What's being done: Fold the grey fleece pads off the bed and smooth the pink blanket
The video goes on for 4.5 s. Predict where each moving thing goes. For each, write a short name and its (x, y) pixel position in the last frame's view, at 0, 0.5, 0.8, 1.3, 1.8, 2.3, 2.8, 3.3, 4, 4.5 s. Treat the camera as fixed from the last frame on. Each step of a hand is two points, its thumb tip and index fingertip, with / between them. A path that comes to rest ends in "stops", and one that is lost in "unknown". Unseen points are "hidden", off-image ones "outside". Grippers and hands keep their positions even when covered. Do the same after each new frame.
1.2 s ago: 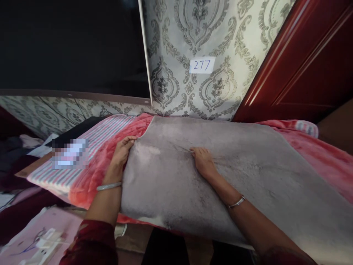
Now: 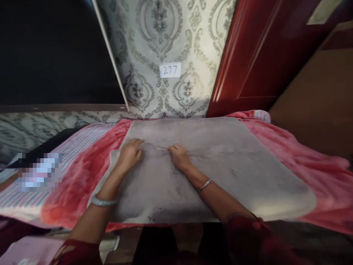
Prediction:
grey fleece pad: (190, 152) (180, 151) (177, 150) (176, 150) (178, 150) (177, 150) (179, 152) (182, 150) (190, 156) (189, 157)
left hand: (142, 150)/(145, 145) (165, 151)/(165, 152) (166, 149)/(165, 151) (166, 150)/(164, 151) (164, 148)/(162, 150) (164, 149)/(163, 150) (165, 151)/(164, 152) (165, 151)/(165, 150) (132, 159)/(134, 157) (120, 151)/(122, 151)
right hand: (170, 151)/(167, 151) (197, 146)/(192, 143) (259, 150)/(258, 143) (261, 149)/(264, 141) (270, 147)/(264, 144) (268, 151)/(263, 147) (268, 153)/(265, 152) (256, 150)/(252, 146) (255, 156)/(250, 156) unknown

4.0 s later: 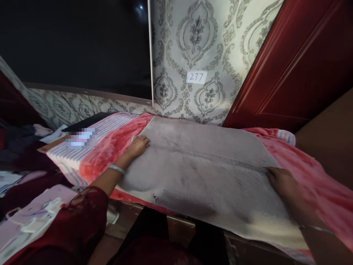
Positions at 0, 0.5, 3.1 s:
grey fleece pad: (197, 158) (197, 156) (210, 151)
left hand: (148, 145)/(149, 144) (140, 135)/(142, 136) (103, 85)/(98, 82)

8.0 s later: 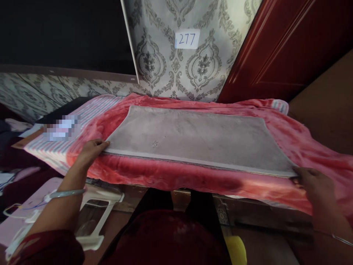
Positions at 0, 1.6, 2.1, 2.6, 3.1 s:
grey fleece pad: (193, 138) (201, 147) (201, 149) (197, 144) (196, 143)
left hand: (111, 144)/(106, 148) (134, 105)/(133, 108) (133, 107)/(133, 112) (131, 104)/(132, 110) (138, 100)/(139, 101)

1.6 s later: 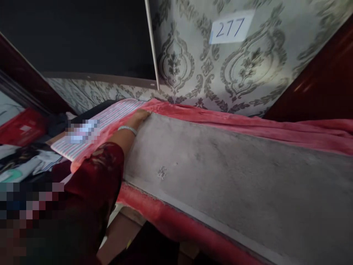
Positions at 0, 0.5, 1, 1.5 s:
grey fleece pad: (229, 180) (228, 182) (223, 177) (222, 177)
left hand: (151, 113)/(149, 117) (150, 114)/(150, 119) (148, 112)/(149, 117) (155, 108)/(156, 109)

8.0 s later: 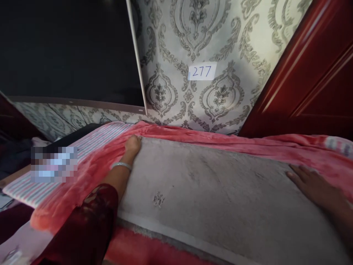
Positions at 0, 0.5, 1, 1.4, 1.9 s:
grey fleece pad: (215, 197) (212, 198) (204, 187) stops

